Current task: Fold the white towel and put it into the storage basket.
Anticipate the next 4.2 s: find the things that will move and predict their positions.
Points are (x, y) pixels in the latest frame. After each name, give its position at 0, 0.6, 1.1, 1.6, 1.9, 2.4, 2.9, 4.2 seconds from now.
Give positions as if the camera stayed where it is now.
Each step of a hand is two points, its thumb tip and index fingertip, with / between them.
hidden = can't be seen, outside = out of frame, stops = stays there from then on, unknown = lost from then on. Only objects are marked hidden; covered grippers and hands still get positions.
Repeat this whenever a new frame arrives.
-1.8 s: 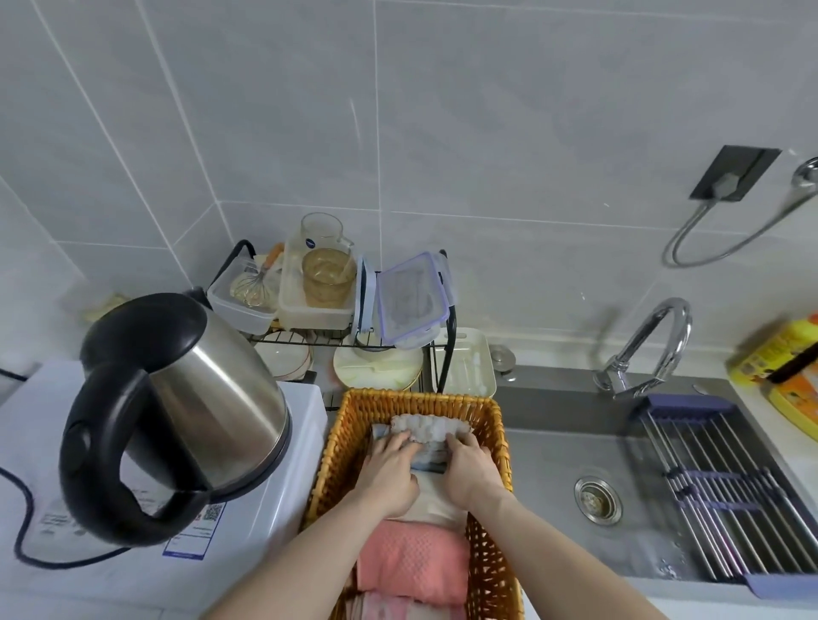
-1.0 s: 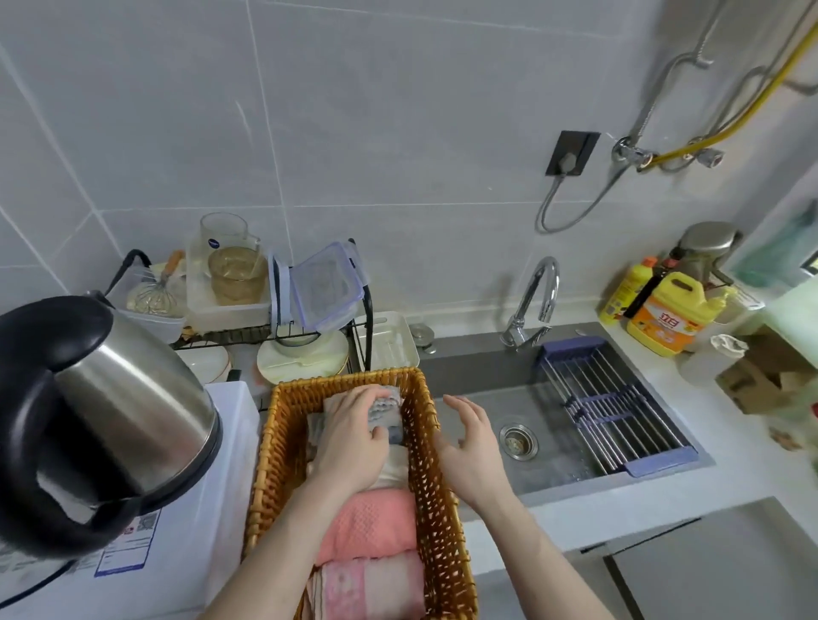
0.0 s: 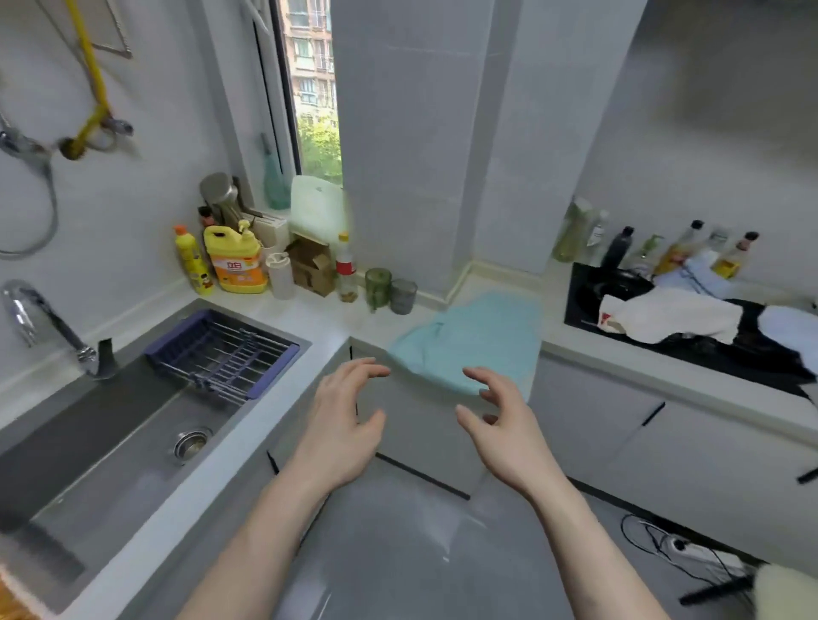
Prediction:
white towel with red lettering: (671, 314) (671, 314) (671, 314) (671, 314) (671, 314) (671, 314) (670, 313) (726, 274)
left hand: (375, 413)/(392, 372) (574, 345)/(594, 322) (619, 307)/(639, 293) (661, 320)/(677, 307) (726, 323)/(737, 311) (715, 329)/(718, 319) (659, 331)/(658, 330) (809, 200)/outside
right hand: (460, 406)/(463, 368) (654, 369)/(663, 344) (699, 328)/(711, 307) (747, 325)/(758, 306) (813, 324)/outside outside (803, 313)/(804, 301) (808, 257)/(812, 243)

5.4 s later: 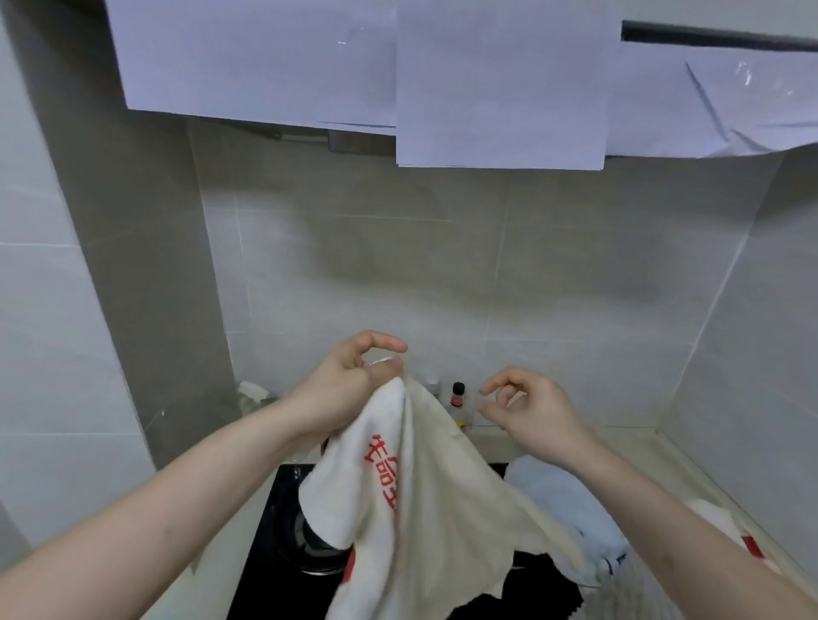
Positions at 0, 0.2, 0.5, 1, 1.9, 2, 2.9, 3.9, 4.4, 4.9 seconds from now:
white towel with red lettering: (422, 511) (403, 501) (410, 481) (401, 479) (470, 528) (474, 518) (504, 524) (469, 510) (460, 494) (455, 548)
left hand: (400, 362)/(407, 356) (405, 373)/(425, 371) (425, 361)/(433, 342) (379, 359)/(385, 335) (385, 496)/(410, 467) (395, 450)/(405, 439) (457, 388)/(471, 402) (437, 383)/(417, 353) (394, 374)/(401, 349) (394, 426)/(401, 416)
right hand: (479, 405)/(485, 400) (436, 529)/(425, 478) (429, 529)/(451, 458) (442, 495)/(450, 514) (537, 423)/(529, 407) (549, 404)/(546, 400) (752, 381)/(769, 375) (578, 350)/(595, 382) (537, 334)/(547, 355) (544, 414)/(551, 430)

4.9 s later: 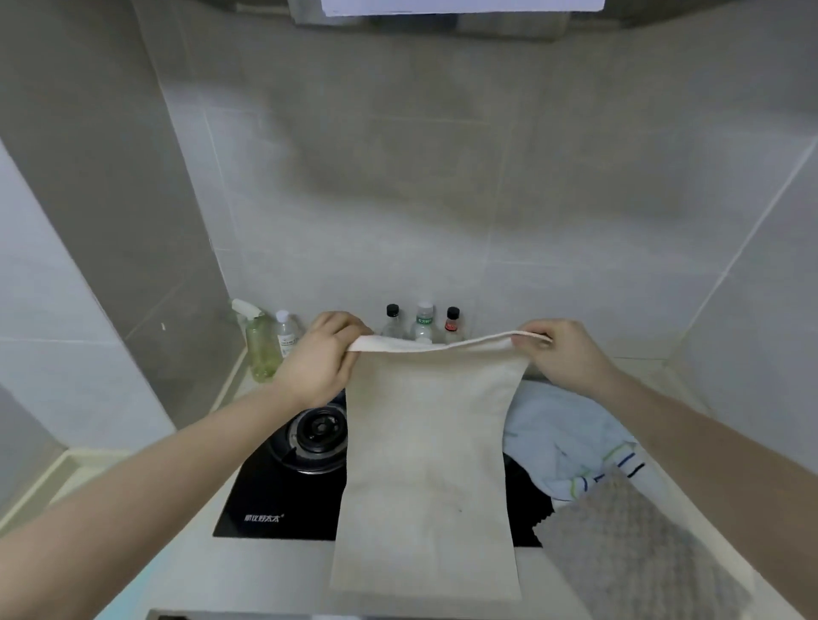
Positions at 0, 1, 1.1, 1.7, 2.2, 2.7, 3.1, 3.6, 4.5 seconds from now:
white towel with red lettering: (428, 460) (425, 497) (423, 501) (420, 513) (424, 515) (426, 519) (431, 527) (432, 533) (426, 529)
left hand: (360, 344)/(370, 335) (346, 553)/(361, 528) (348, 567)/(364, 545) (349, 513)/(351, 495) (374, 464)/(370, 470) (348, 442)/(353, 444) (362, 535)/(332, 528) (350, 580)/(354, 578) (337, 564)/(335, 567)
right hand: (522, 339)/(529, 355) (499, 573)/(488, 573) (500, 586)/(491, 585) (501, 574)/(500, 554) (499, 580)/(505, 561) (509, 588)/(510, 580) (517, 595)/(514, 598) (523, 603)/(523, 619) (524, 602)/(516, 598)

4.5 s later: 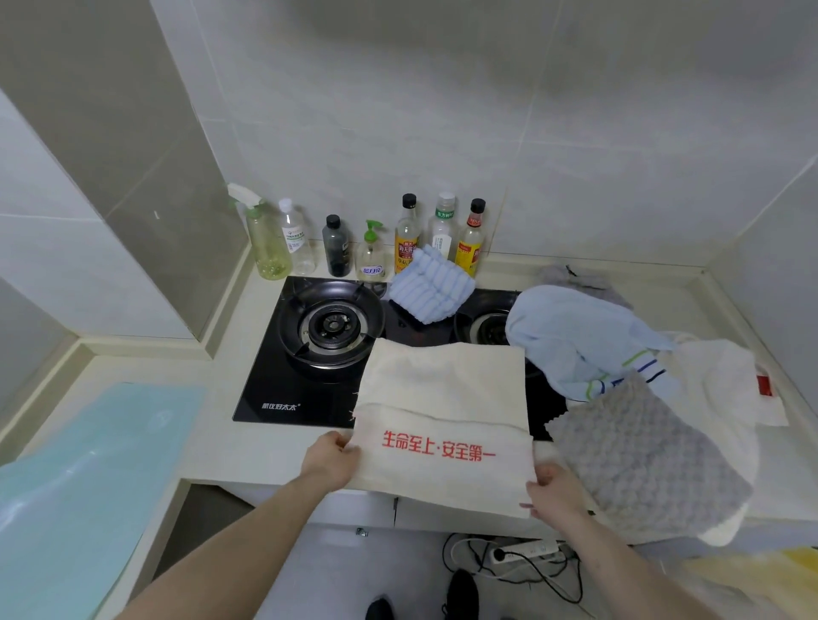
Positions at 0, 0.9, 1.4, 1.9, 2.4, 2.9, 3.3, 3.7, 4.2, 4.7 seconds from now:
white towel with red lettering: (441, 422) (442, 429) (440, 446) (464, 387) (450, 431) (448, 422) (447, 428) (448, 430) (449, 428) (454, 415)
left hand: (353, 448)/(351, 451) (363, 469)/(366, 479) (345, 489)/(350, 490) (356, 367)/(358, 360) (375, 331)/(364, 352) (383, 340)/(377, 344) (391, 352)/(386, 339) (393, 366)/(380, 357) (390, 370)/(381, 364) (392, 325)/(387, 334)
right hand: (533, 487)/(526, 483) (525, 506)/(525, 506) (534, 508)/(536, 502) (635, 360)/(624, 356) (569, 361)/(559, 363) (523, 351)/(528, 359) (515, 374)/(527, 360) (523, 368)/(535, 374) (535, 370)/(529, 371) (539, 354)/(542, 353)

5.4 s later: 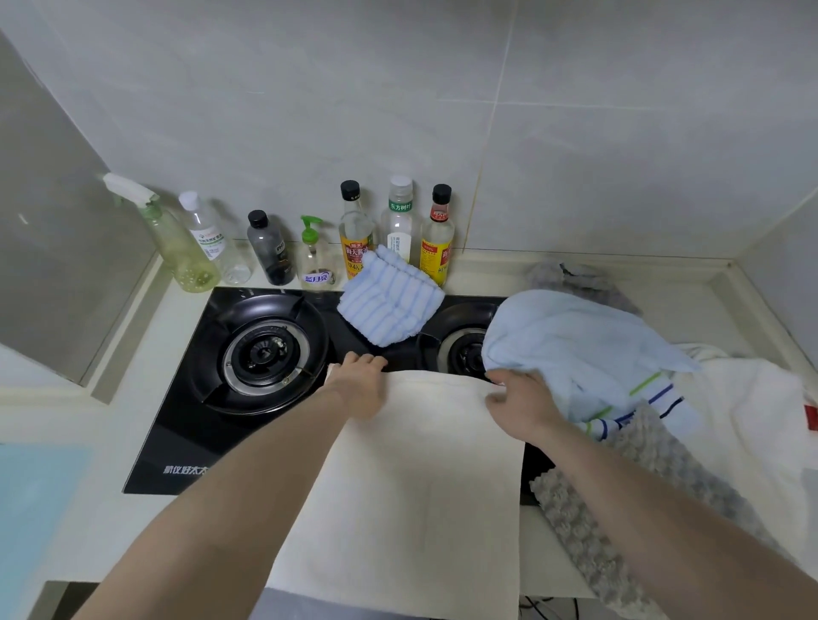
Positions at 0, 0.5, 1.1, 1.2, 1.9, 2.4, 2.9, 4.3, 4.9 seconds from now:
white towel with red lettering: (412, 492) (408, 496) (394, 546) (393, 551) (397, 550) (395, 541) (394, 550) (349, 548) (352, 553)
left hand: (373, 391)/(381, 360) (376, 388)/(374, 379) (301, 471)/(321, 465) (292, 503)/(313, 498) (310, 607)/(322, 566) outside/(438, 546) outside/(425, 536) (308, 501)/(296, 487) (330, 503)/(323, 498)
right hand: (494, 395)/(487, 373) (495, 401)/(491, 388) (530, 508)/(510, 509) (529, 545)/(507, 548) outside (499, 571)/(523, 569) (508, 569)/(501, 556) (389, 498)/(401, 478) (394, 506)/(398, 498)

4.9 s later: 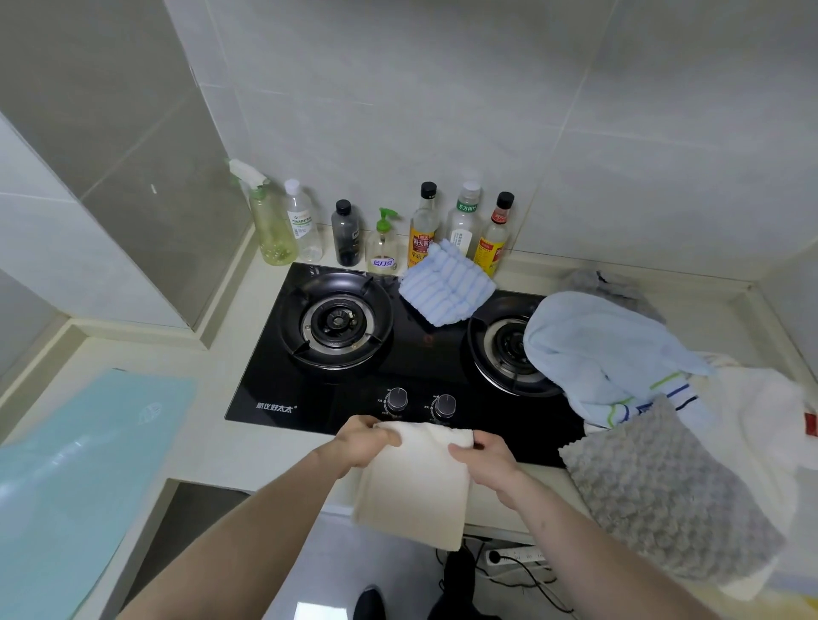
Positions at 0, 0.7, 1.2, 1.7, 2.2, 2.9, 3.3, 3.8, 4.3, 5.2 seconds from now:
white towel with red lettering: (415, 482) (424, 470) (427, 473) (426, 477) (417, 488) outside hidden hidden hidden hidden
left hand: (400, 440)/(391, 438) (390, 458)/(406, 434) (382, 489)/(398, 477) (399, 487)/(399, 471) (383, 500)/(379, 490) outside unknown
right hand: (451, 449)/(453, 445) (465, 456)/(458, 442) (464, 500)/(458, 486) (452, 481)/(462, 482) (447, 483)/(458, 457) outside outside unknown

